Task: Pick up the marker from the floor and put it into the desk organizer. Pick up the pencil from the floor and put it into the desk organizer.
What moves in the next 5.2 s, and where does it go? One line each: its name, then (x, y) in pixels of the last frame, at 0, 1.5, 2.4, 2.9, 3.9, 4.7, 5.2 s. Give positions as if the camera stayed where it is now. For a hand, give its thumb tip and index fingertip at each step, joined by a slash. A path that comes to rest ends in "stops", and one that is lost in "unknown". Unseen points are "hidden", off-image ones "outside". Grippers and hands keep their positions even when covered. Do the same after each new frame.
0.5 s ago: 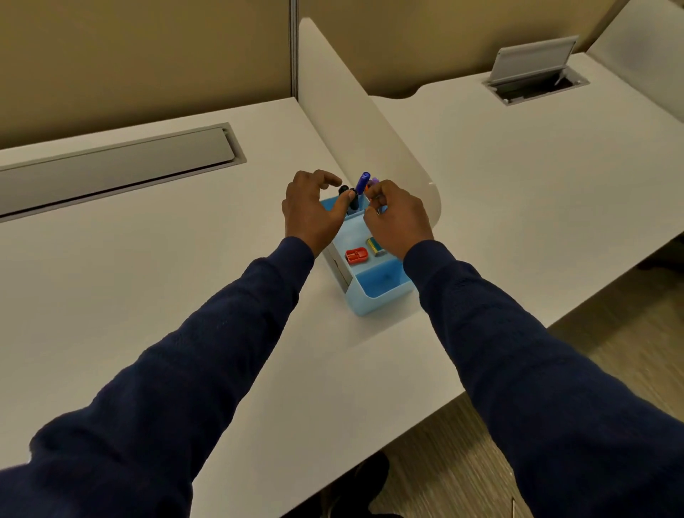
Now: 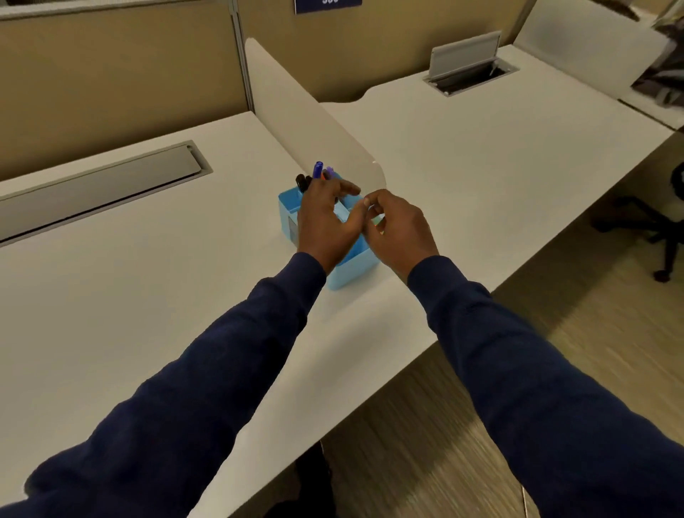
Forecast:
black and silver striped pencil: hidden (533, 504) (533, 504) (521, 485) outside outside outside
left hand: (366, 202)/(357, 196) outside outside (522, 497)/(512, 479) outside outside outside
right hand: (362, 218)/(363, 209) outside outside outside outside outside outside

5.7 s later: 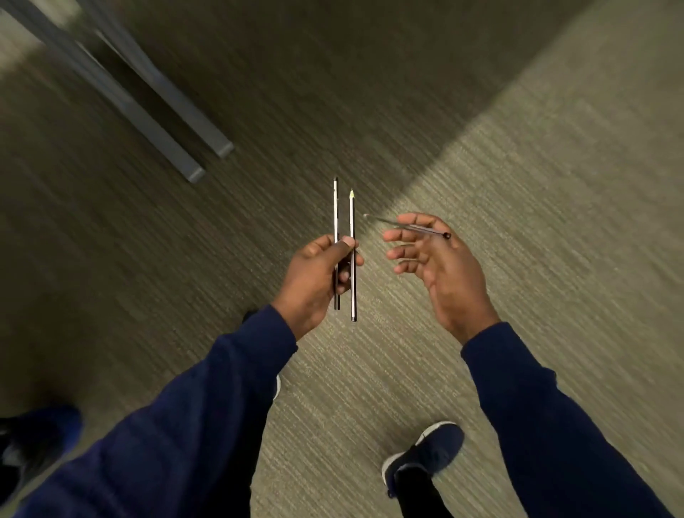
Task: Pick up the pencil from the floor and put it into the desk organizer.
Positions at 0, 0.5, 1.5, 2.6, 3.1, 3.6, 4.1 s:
black and silver striped pencil: (337, 245) (190, 141) hidden hidden hidden hidden hidden
black and silver striped pencil: (408, 226) (206, 46) hidden hidden hidden hidden hidden
black and silver striped pencil: (353, 256) (217, 154) hidden hidden hidden hidden hidden
left hand: (351, 240)/(355, 243) (248, 140)/(247, 145) unknown
right hand: (417, 238)/(399, 222) (290, 152)/(288, 121) unknown

